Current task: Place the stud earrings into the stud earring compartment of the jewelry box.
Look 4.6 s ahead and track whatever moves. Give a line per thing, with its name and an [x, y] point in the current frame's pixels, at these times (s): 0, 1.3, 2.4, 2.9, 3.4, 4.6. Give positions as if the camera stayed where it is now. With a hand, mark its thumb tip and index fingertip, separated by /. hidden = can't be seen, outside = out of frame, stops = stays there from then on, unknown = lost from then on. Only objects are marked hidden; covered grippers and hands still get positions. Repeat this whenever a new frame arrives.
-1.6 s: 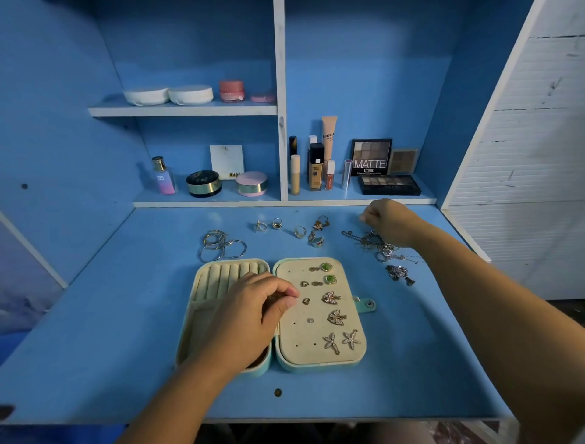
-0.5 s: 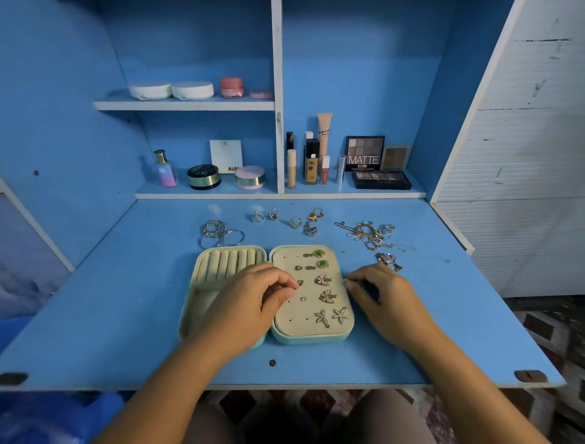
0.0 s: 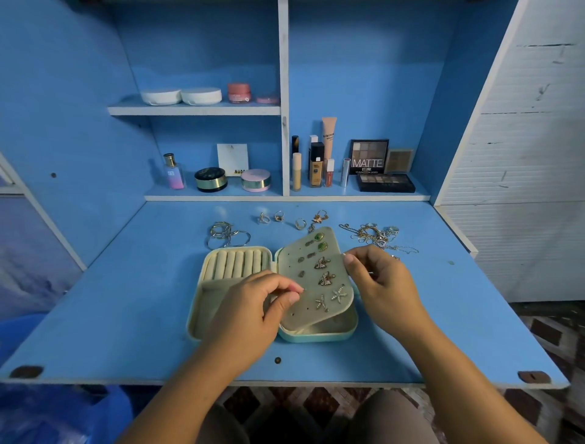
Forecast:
small stud earring: [303, 291] [312, 306] hidden hidden hidden hidden
left hand: [296, 294]/[302, 291] [309, 305]/[312, 298] [299, 318]/[293, 302] [281, 317]/[276, 310] [280, 320]/[270, 305] [281, 320]/[271, 308]
right hand: [346, 255]/[341, 263] [347, 260]/[342, 265] [335, 248]/[323, 247] [357, 281]/[358, 269] [353, 248]/[352, 248] [352, 247]/[347, 248]

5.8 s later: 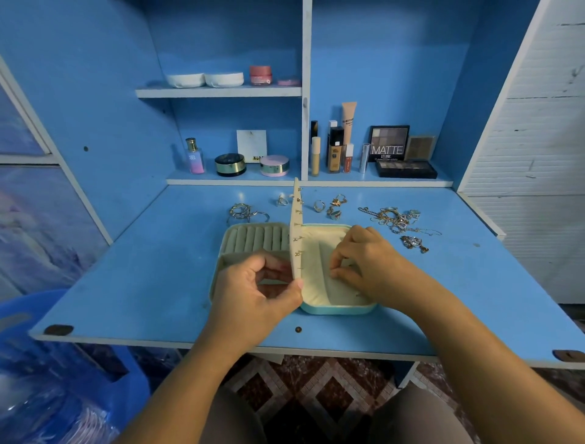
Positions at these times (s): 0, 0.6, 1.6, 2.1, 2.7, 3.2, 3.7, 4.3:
left hand: [304, 284]/[293, 273] [302, 284]/[293, 275] [302, 286]/[296, 275] [302, 285]/[296, 275] [302, 287]/[298, 275] [304, 288]/[296, 274] [304, 291]/[300, 276] [310, 292]/[308, 277]
right hand: [330, 267]/[330, 264] [328, 267]/[327, 267] [312, 268]/[310, 267] [310, 267]/[308, 270] [304, 269]/[303, 269] [307, 268]/[304, 267] [308, 270]/[306, 270] [316, 271]/[314, 272]

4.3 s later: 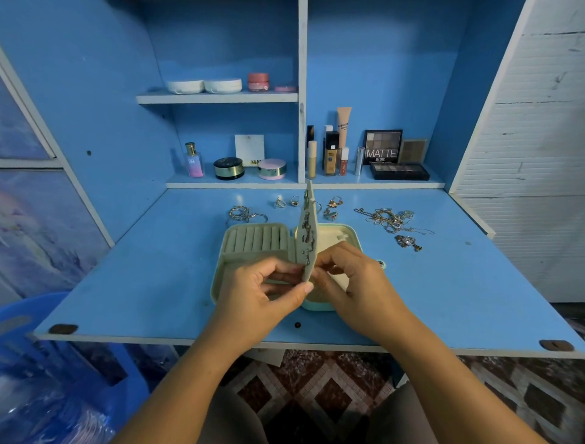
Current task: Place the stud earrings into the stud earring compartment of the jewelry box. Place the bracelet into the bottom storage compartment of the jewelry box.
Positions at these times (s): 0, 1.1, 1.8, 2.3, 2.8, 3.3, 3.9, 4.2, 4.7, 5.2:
teal jewelry box: [294, 265] [293, 265] [298, 266] [308, 284] [304, 271] [304, 264] stops
large silver hoop bracelet: hidden hidden hidden [235, 221] [235, 221] [235, 221] [235, 221] [234, 222] [232, 223] [219, 222]
left hand: [309, 288]/[306, 273] [316, 280]/[314, 263] [282, 256]/[274, 225] [281, 288]/[274, 239] [285, 275]/[255, 235] [285, 264]/[261, 229] [287, 257]/[264, 224] [241, 222]/[235, 216] [234, 222]/[231, 216] [214, 212]/[215, 217]
right hand: [314, 268]/[312, 269] [355, 291]/[364, 264] [358, 277]/[373, 242] [321, 303]/[360, 242] [326, 270]/[325, 221] [325, 265]/[330, 216] [321, 268]/[332, 218] [333, 240]/[335, 216] [347, 244]/[348, 224] [351, 232]/[348, 218]

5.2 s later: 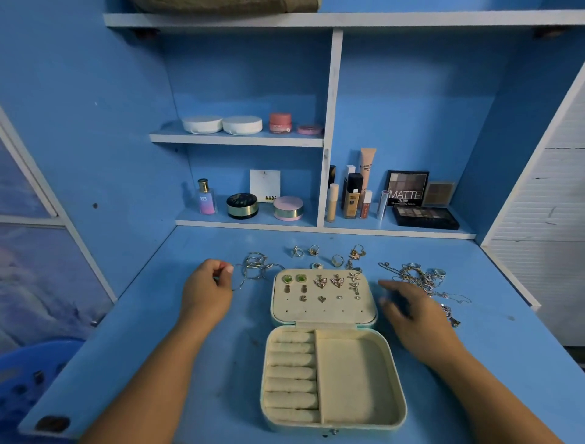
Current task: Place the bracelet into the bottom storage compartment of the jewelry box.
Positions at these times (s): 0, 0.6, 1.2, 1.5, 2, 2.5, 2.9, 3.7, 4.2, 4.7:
large silver hoop bracelet: [232, 276] [227, 282] [227, 277] [228, 276] [228, 276] [229, 275] [231, 275] [347, 362] stops
large silver hoop bracelet: [272, 271] [272, 271] [272, 271] [272, 271] [272, 265] [269, 261] [281, 252] [391, 332] [381, 347] [362, 361]
left hand: [227, 265]/[228, 269] [217, 270]/[217, 275] [216, 267]/[217, 271] [217, 265]/[218, 270] [217, 265]/[217, 270] [217, 264]/[218, 269] [219, 265]/[220, 270] [350, 328]/[348, 330] [283, 305]/[279, 285] [265, 330]/[257, 307]
right hand: [381, 300]/[376, 281] [276, 262]/[277, 259] [273, 254]/[282, 246] [270, 271]/[271, 256] [266, 252]/[271, 246] [263, 268]/[266, 254] [286, 241]/[278, 238] [390, 320]/[388, 317] [381, 333]/[375, 327] [355, 347]/[357, 342]

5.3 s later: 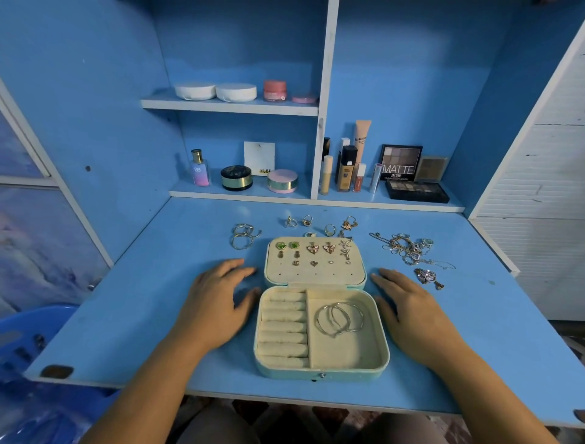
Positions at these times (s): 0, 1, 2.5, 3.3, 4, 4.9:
pale gold hoop bracelet: [240, 241] [241, 240] [333, 290] [328, 336] stops
pale gold hoop bracelet: [242, 231] [245, 234] [359, 288] [378, 293] [339, 321] [336, 327]
left hand: [260, 288]/[253, 271] [236, 229]/[237, 230] [324, 282]/[328, 285] [294, 277]/[296, 263] [258, 284]/[253, 268] [246, 259]/[242, 246]
right hand: [374, 298]/[372, 275] [374, 298]/[372, 278] [370, 286]/[370, 279] [388, 290]/[387, 283] [350, 306]/[339, 302] [376, 297]/[369, 277]

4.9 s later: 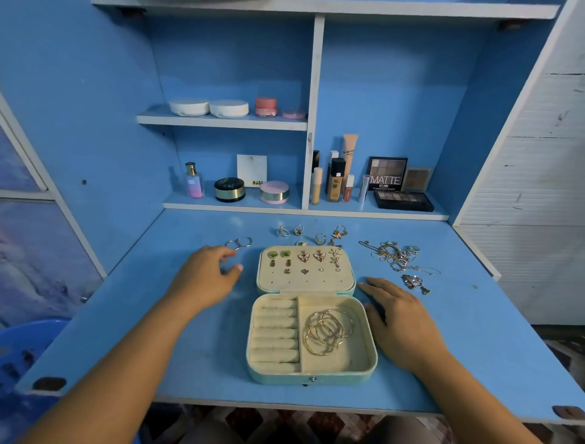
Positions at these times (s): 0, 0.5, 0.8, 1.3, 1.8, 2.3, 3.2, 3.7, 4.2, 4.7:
small silver hoop: [232, 244] [236, 240] [235, 243] [233, 248] [231, 253] [313, 299] [323, 349] stops
small silver hoop: [244, 242] [244, 242] [237, 242] [235, 253] [235, 252] [327, 296] [347, 328] [337, 356] stops
left hand: [239, 268]/[235, 256] [247, 238]/[226, 247] [236, 241]/[222, 248] [229, 250]/[219, 256] [227, 244]/[226, 246] [314, 290]/[321, 289] [323, 319]/[322, 305] [299, 323]/[293, 279] [298, 322]/[291, 282] [278, 251]/[276, 239]
right hand: [365, 302]/[358, 283] [363, 302]/[357, 282] [363, 302]/[357, 284] [363, 304]/[357, 286] [362, 305]/[356, 289] [333, 297]/[325, 287] [350, 320]/[347, 321] [340, 320]/[336, 302] [364, 303]/[363, 280] [360, 302]/[355, 281]

